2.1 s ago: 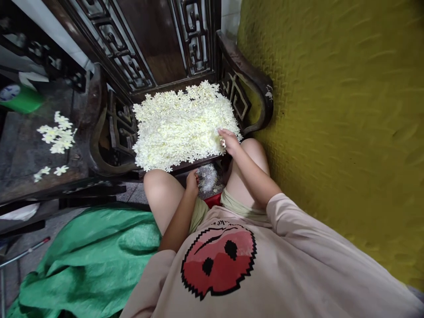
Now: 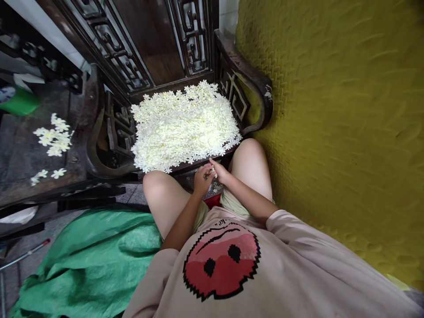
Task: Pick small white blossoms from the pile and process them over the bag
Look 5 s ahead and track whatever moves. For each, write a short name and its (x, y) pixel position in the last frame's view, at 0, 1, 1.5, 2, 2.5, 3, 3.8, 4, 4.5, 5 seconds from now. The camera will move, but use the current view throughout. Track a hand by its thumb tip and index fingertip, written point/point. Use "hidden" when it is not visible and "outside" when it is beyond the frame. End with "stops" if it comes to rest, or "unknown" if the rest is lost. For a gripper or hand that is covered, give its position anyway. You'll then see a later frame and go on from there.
left hand: (215, 172)/(215, 168) (200, 166)/(199, 166) (200, 165)/(199, 168) (200, 165)/(199, 170) (203, 166)/(200, 169) (202, 166)/(200, 166) (204, 165)/(202, 168) (204, 164)/(202, 168) (202, 166)/(198, 167) (199, 162)/(200, 167)
right hand: (209, 156)/(206, 165) (201, 165)/(203, 167) stops

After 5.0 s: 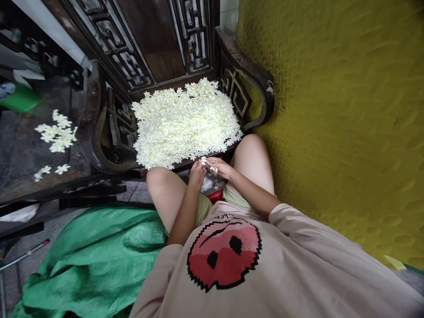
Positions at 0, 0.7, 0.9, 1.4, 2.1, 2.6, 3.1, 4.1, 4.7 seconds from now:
small bunch of white blossoms: (214, 170) (212, 162) (212, 161) (213, 161) (214, 162) (210, 165) (213, 164) (228, 119) (210, 163)
right hand: (205, 162)/(204, 162) (204, 162)/(202, 161) (204, 161)/(203, 161) (205, 160)/(206, 163) (205, 160)/(207, 163) (204, 164)/(201, 162) (205, 162)/(203, 162) (219, 121)/(223, 116) (205, 165)/(203, 163)

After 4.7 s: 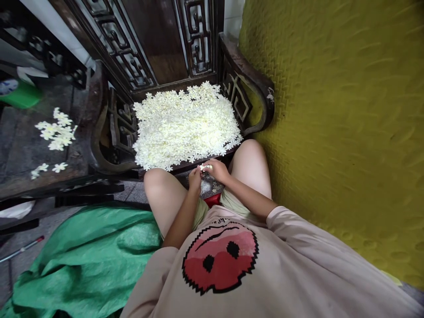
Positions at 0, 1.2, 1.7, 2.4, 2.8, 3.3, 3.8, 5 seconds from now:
small bunch of white blossoms: (209, 167) (217, 154) (212, 166) (225, 128) (213, 170) (214, 163) (225, 128) (222, 129)
right hand: (204, 168)/(201, 167) (211, 154)/(210, 150) (204, 168)/(204, 168) (216, 127)/(218, 123) (206, 171)/(203, 169) (205, 163)/(206, 164) (218, 129)/(218, 127) (215, 129)/(215, 129)

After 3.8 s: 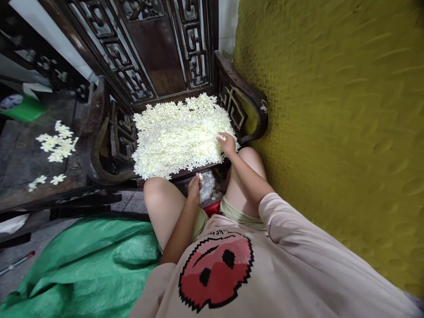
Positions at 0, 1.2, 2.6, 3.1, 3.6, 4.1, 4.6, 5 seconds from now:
small bunch of white blossoms: (223, 138) (220, 139) (221, 144) (211, 171) (208, 176) (210, 171) (224, 135) (210, 178)
right hand: (215, 139)/(216, 137) (213, 139)/(213, 139) (212, 141)/(212, 143) (203, 173)/(202, 170) (200, 176)/(200, 177) (201, 172)/(201, 174) (216, 134)/(218, 133) (202, 178)/(201, 176)

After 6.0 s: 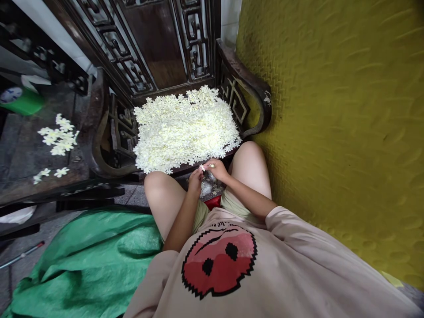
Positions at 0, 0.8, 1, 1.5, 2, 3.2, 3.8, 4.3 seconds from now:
small bunch of white blossoms: (211, 166) (215, 156) (209, 168) (210, 166) (220, 143) (210, 166) stops
right hand: (204, 166)/(202, 168) (206, 156)/(206, 154) (202, 170)/(201, 169) (201, 167)/(202, 169) (213, 141)/(212, 143) (203, 167)/(202, 170) stops

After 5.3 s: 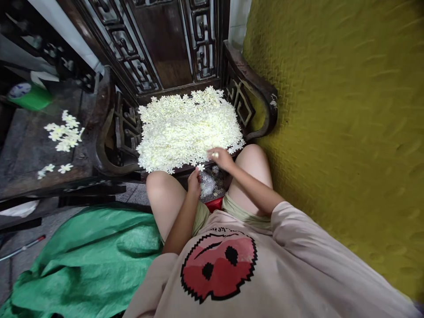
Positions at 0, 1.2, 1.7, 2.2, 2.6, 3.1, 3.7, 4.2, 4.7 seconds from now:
small bunch of white blossoms: (215, 155) (231, 131) (212, 168) (212, 166) (213, 164) (212, 165) (209, 169) (216, 163) hidden
right hand: (209, 154)/(208, 151) (224, 131)/(225, 129) (205, 167)/(204, 168) (205, 166)/(203, 168) (204, 165)/(205, 168) (205, 166)/(205, 168) (201, 170)/(201, 169) (207, 163)/(208, 166) (203, 167)/(204, 169)

